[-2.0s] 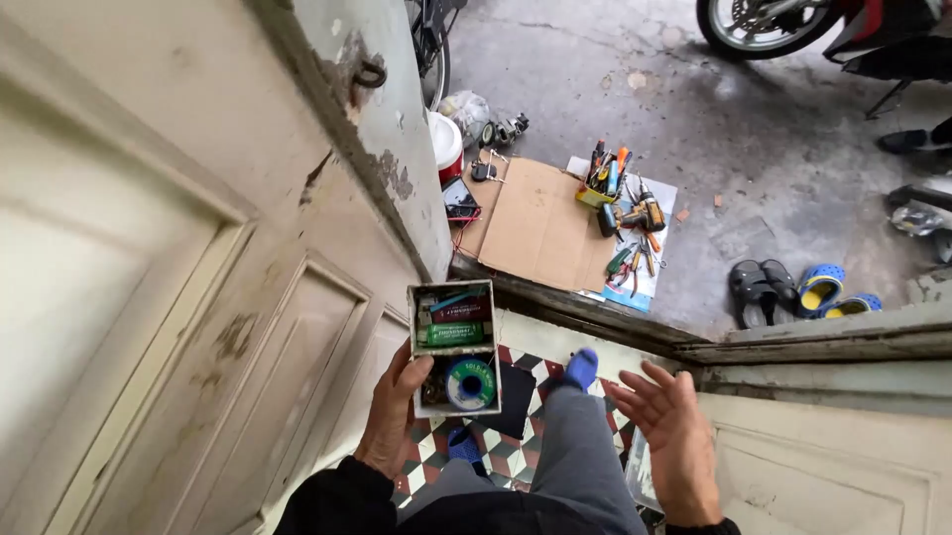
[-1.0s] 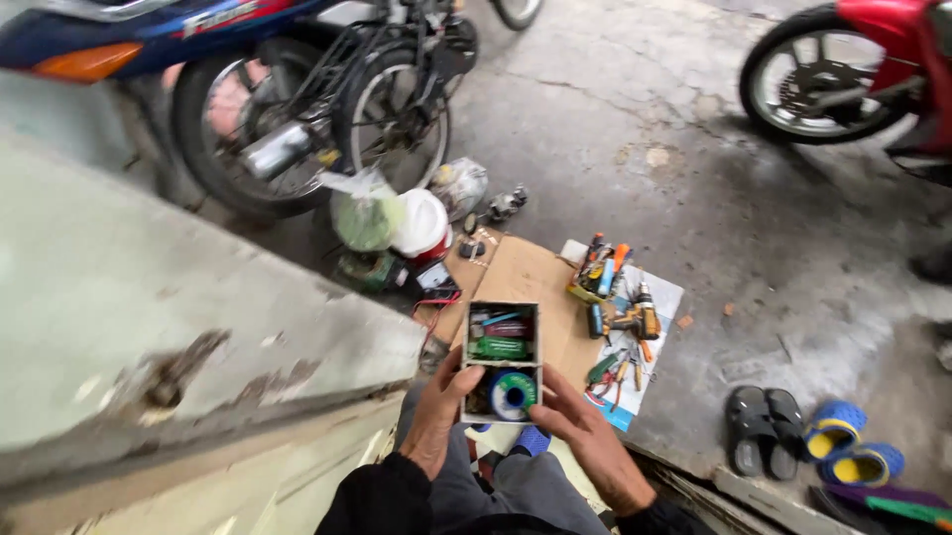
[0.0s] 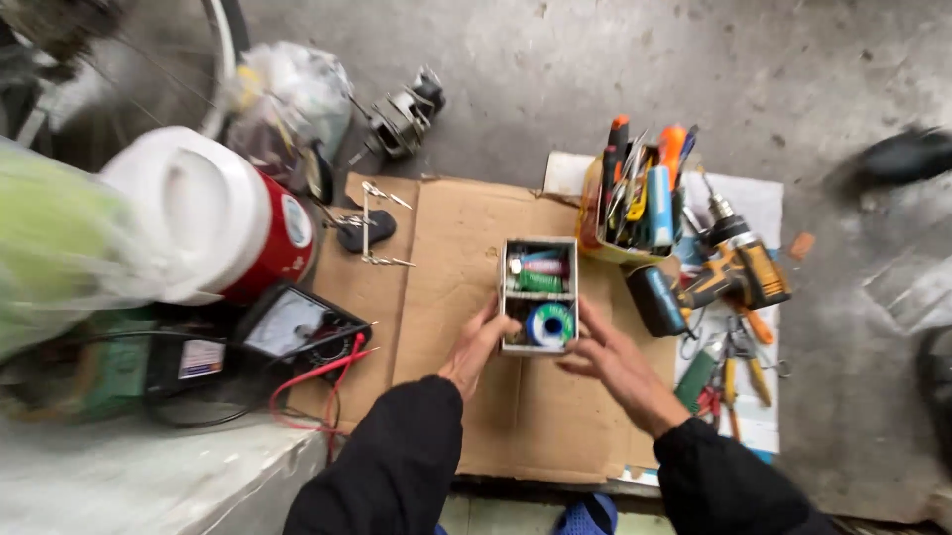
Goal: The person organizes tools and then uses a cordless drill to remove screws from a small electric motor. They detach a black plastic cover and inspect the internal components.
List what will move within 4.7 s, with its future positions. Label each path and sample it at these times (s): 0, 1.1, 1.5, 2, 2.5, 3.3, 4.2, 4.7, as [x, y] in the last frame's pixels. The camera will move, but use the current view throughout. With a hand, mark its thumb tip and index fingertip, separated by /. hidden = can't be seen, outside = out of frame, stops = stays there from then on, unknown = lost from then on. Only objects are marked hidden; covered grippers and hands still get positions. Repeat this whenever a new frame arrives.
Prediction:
small two-compartment parts box: [538, 296] [531, 255] stops
blue and green solder spool: [550, 325] [535, 275] [535, 275] [535, 275] [535, 275] [536, 268] [522, 313] [439, 334]
left hand: [518, 324]/[510, 293] [495, 277]/[511, 261] [485, 319]/[486, 320] [465, 309]/[462, 318] [461, 312]/[458, 321] [464, 316]/[464, 314] [529, 287]/[529, 285] [452, 330]/[440, 314]
right hand: [566, 350]/[568, 296] [571, 288]/[566, 278] [553, 279]/[550, 272] [548, 265]/[545, 255] [524, 235]/[530, 225] [530, 274]/[535, 277] [539, 345]/[537, 314] [609, 346]/[605, 315]

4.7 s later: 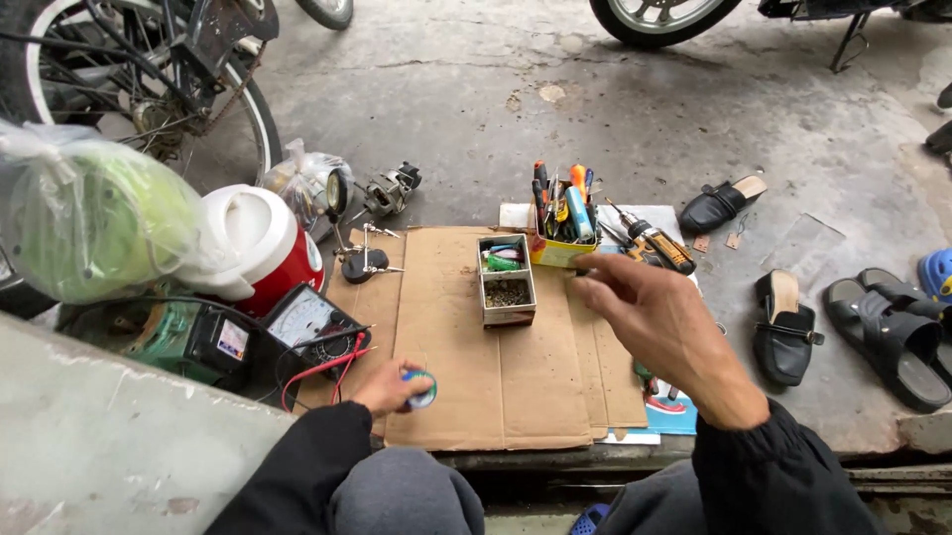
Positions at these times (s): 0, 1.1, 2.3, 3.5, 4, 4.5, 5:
small two-compartment parts box: [506, 279] [501, 287] [521, 312] [504, 279] [504, 221] [507, 220] [498, 229]
blue and green solder spool: [418, 388] hidden hidden [390, 399] stops
left hand: [433, 382]/[420, 369] [466, 311]/[473, 316] [520, 352]/[489, 287] [482, 311]/[488, 313] [484, 251]/[492, 250] [488, 248]/[496, 246] [480, 250]/[484, 252]
right hand: [583, 288]/[574, 261] [620, 321]/[629, 314] [605, 322]/[611, 319] [599, 326]/[608, 327] [606, 330]/[612, 324] [581, 309]/[585, 313] [563, 237]/[564, 257]

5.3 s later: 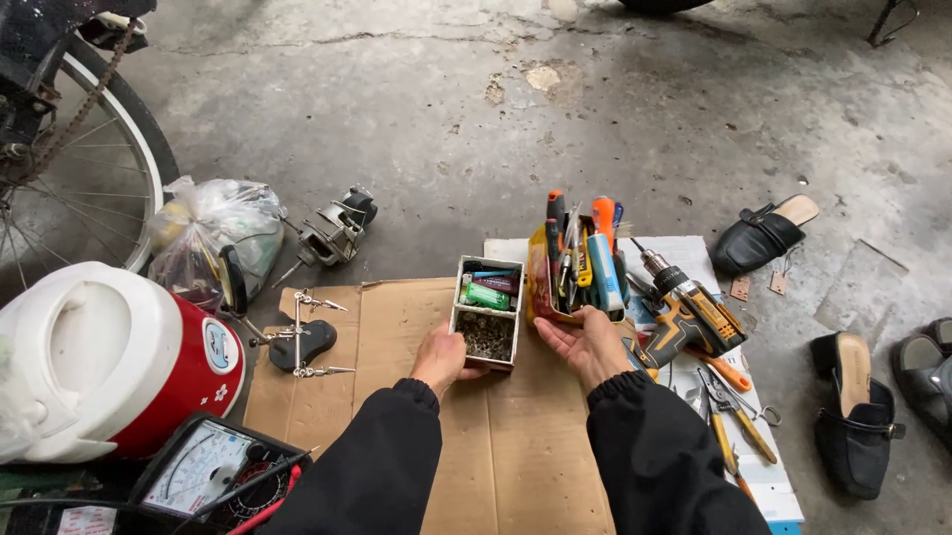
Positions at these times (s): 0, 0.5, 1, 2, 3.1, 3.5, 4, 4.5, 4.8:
small two-compartment parts box: [486, 312] [491, 315] [498, 262] [500, 282] stops
blue and green solder spool: [345, 533] [345, 533] [345, 533] [345, 533] [345, 533] [358, 514] outside outside outside
yellow container of hand tools: [577, 270] [589, 267] [584, 268] [578, 279] [578, 291] stops
left hand: [461, 334]/[465, 326] [457, 337]/[465, 342] [467, 289]/[477, 301] [474, 319]/[470, 314] outside outside/[330, 510] outside/[330, 529] outside outside
right hand: [579, 310]/[565, 313] [593, 313]/[578, 312] [593, 315]/[577, 316] [572, 323]/[559, 329] [725, 425]/[721, 459] outside outside outside outside

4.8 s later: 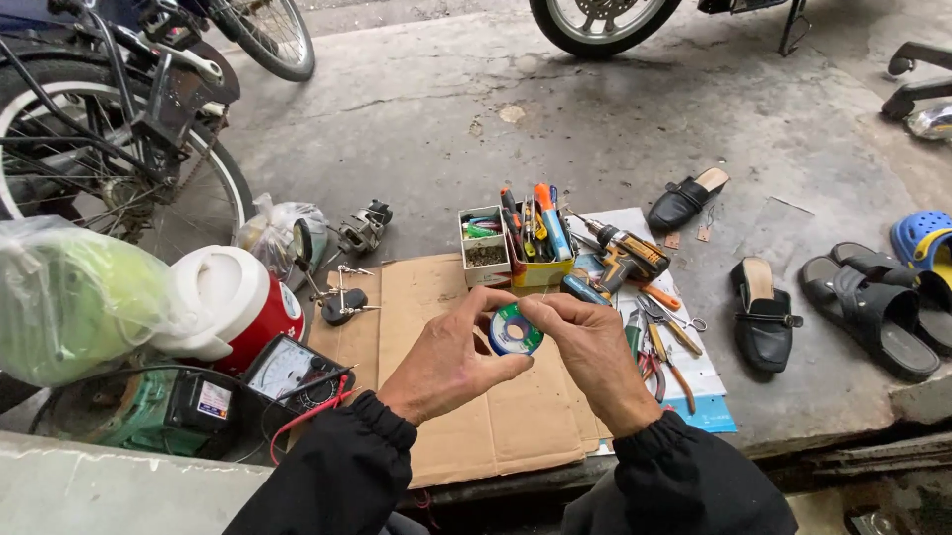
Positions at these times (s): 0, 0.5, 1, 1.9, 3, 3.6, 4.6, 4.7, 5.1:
blue and green solder spool: [515, 330] [495, 335] [467, 370] [527, 315] stops
left hand: [525, 361]/[512, 306] [504, 363]/[496, 317] [473, 396]/[468, 357] [507, 297]/[504, 272] [347, 297]/[359, 310] [294, 296]/[298, 290] [381, 256]/[356, 242] [376, 248]/[349, 231] [366, 251]/[333, 237]
right hand: [519, 301]/[510, 313] [528, 283]/[522, 289] [629, 260]/[614, 266] [577, 314]/[574, 316] [471, 395]/[467, 347] [480, 380]/[482, 332] [510, 383]/[502, 342] [517, 404]/[506, 351] [529, 389]/[501, 368]

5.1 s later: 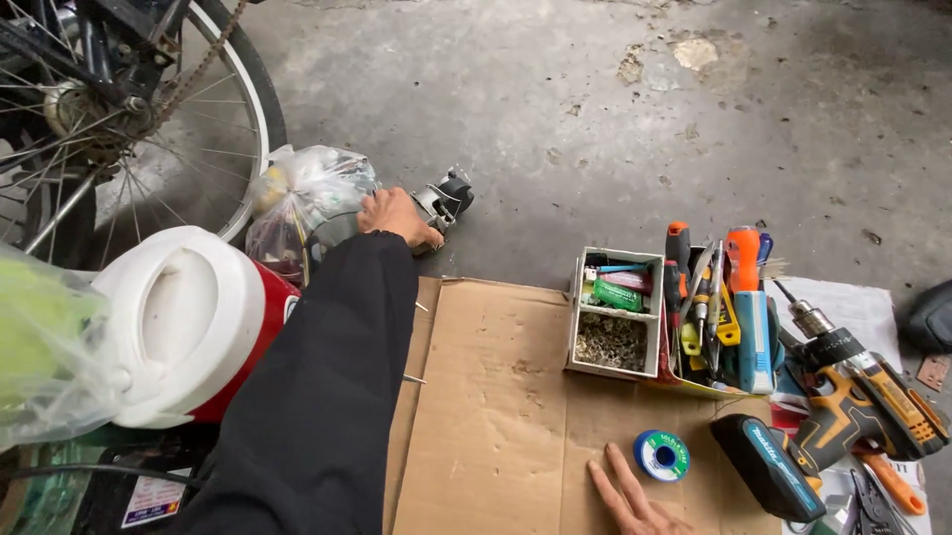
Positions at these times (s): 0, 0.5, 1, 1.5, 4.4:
small metal electric motor: [430, 210] [452, 199] [605, 441] outside outside
left hand: [439, 239]/[398, 206] [458, 231]/[426, 192] [564, 459]/[591, 401] outside/[601, 531] outside
right hand: [627, 504]/[595, 465] [629, 517]/[587, 462] outside/[642, 506] outside outside

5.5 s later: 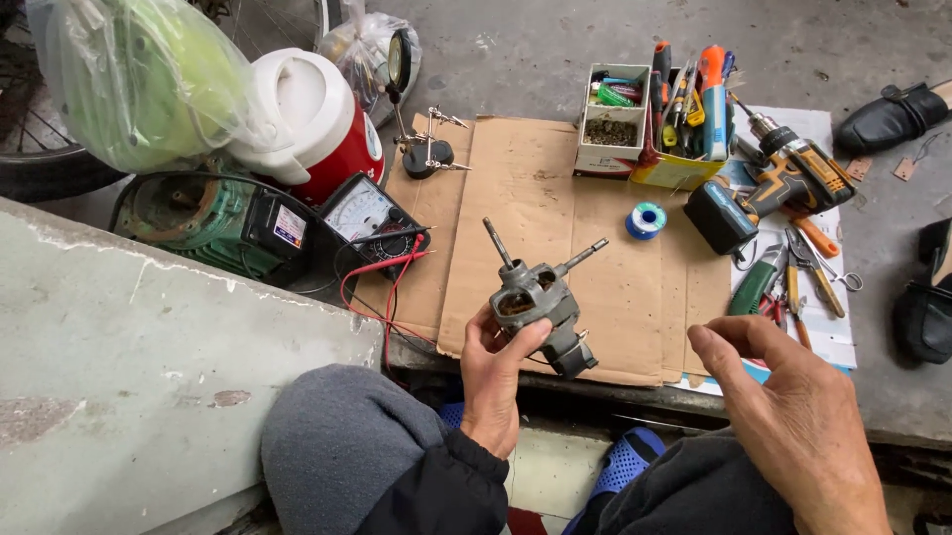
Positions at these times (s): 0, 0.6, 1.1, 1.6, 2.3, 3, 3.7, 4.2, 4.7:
small metal electric motor: [538, 308] [566, 319] [569, 321] [576, 320] [549, 274] [562, 291] [563, 288] [564, 287] [570, 284]
orange and black cordless drill: [772, 187] [772, 187] [772, 187] [772, 187] [772, 187] [772, 187] [812, 197] outside [770, 426]
left hand: [542, 332]/[510, 298] [531, 317]/[547, 316] [531, 321]/[553, 311] [541, 332]/[551, 318] [530, 266]/[534, 276] [552, 288]/[547, 299] unknown
right hand: [700, 340]/[705, 351] [707, 333]/[707, 345] [709, 334]/[710, 345] [695, 333]/[697, 337] [653, 346]/[664, 357] [801, 216]/[789, 219] [808, 190]/[804, 210] outside [784, 399]/[766, 370]

